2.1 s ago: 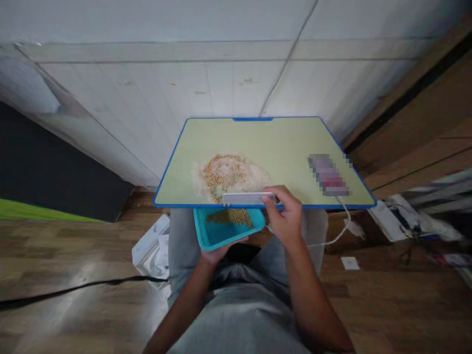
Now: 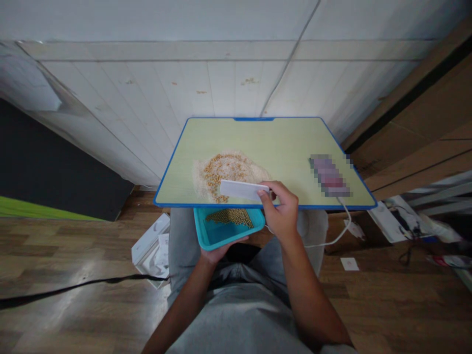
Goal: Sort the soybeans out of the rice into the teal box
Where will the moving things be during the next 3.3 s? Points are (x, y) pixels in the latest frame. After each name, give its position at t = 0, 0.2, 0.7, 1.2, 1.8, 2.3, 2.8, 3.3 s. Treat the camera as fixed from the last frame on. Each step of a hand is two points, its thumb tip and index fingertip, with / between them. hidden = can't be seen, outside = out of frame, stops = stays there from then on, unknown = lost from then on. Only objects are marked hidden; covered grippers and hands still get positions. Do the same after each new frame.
white flat scraper card: (244, 190) (244, 191) (243, 195) (245, 197) (252, 193) (246, 192) (245, 197) (237, 201)
right hand: (260, 190)/(256, 189) (260, 190)/(255, 190) (259, 192)/(254, 193) (262, 192)/(258, 195) (268, 192)/(264, 192) (261, 192)/(257, 191) (261, 194)/(256, 194) (253, 199)/(249, 199)

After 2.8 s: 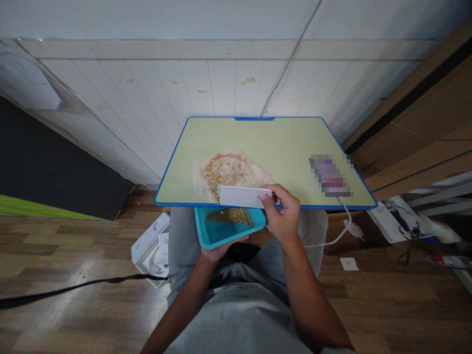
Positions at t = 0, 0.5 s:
right hand: (262, 193)/(257, 194) (253, 198)/(249, 198)

